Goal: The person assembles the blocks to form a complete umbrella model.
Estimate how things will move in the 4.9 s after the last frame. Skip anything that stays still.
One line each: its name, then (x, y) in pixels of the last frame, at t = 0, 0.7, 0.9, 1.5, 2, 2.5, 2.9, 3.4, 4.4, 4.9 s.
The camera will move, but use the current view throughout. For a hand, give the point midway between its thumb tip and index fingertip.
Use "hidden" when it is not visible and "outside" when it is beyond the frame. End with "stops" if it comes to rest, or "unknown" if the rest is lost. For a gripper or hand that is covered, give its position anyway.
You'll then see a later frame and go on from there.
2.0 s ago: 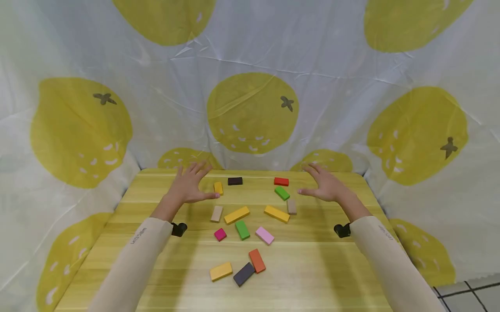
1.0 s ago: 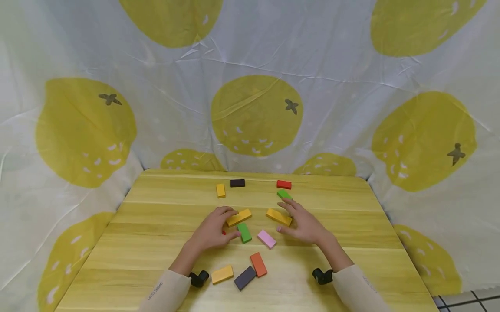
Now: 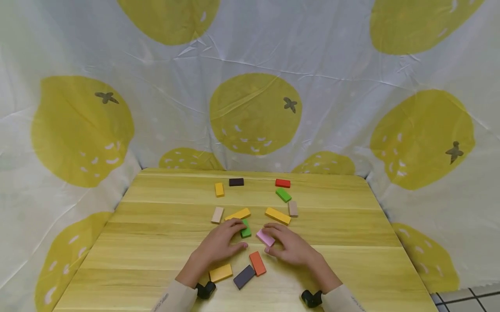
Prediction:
green block: (245, 229) (254, 222) stops
left hand: (242, 236) (250, 234) (251, 232) (252, 232) stops
right hand: (259, 240) (263, 239) (262, 240) (257, 244) (255, 239) (254, 238) (253, 238) (254, 237) (252, 255) (251, 265)

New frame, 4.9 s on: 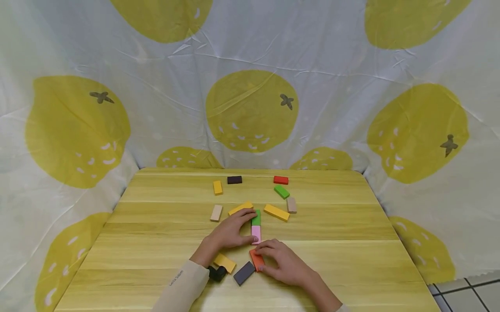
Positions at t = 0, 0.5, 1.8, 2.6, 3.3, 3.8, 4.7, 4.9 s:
long yellow block: (277, 212) (277, 212) (277, 212) (277, 212) (277, 212) (275, 211) (272, 205) (270, 205)
right hand: (251, 262) (251, 261) (252, 253) (252, 253) (259, 244) (267, 221) (266, 207) (264, 205)

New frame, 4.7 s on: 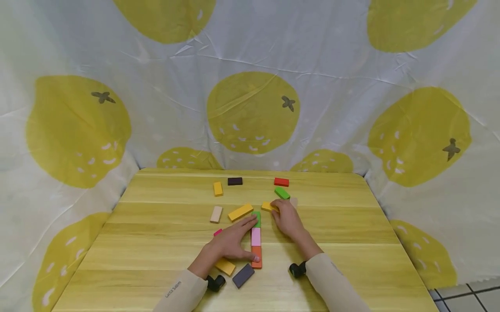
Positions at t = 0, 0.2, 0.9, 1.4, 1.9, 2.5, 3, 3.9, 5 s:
right hand: (266, 208) (264, 207) (257, 211) (254, 218) (253, 226) stops

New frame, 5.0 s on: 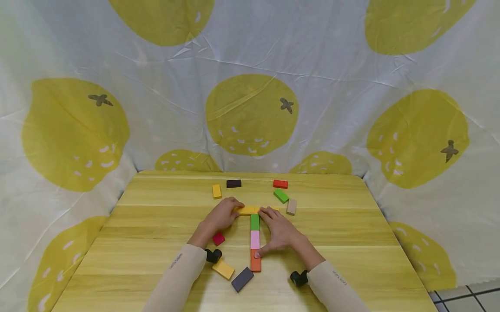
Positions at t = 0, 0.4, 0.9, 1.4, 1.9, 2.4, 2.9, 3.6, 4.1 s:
left hand: (237, 211) (238, 210) (241, 215) (251, 233) (253, 236) (254, 236) unknown

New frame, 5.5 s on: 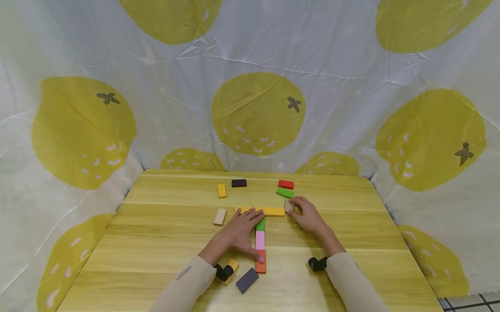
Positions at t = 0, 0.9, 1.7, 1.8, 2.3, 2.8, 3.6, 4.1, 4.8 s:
right hand: (284, 207) (284, 207) (285, 200) (283, 199) (275, 201) (273, 201) (274, 202) (274, 202) (278, 192)

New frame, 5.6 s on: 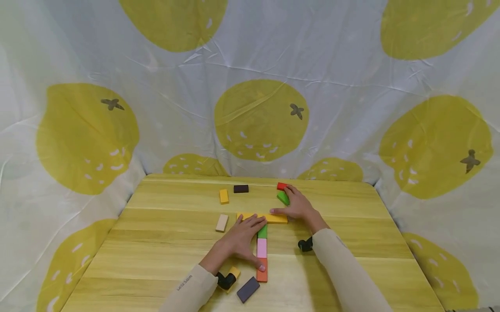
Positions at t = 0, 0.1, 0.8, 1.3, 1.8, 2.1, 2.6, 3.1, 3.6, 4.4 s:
red block: (284, 186) (282, 187) (271, 190) stops
right hand: (273, 199) (272, 199) (263, 201) (260, 204) (264, 202) (266, 202) (266, 202) (272, 206) stops

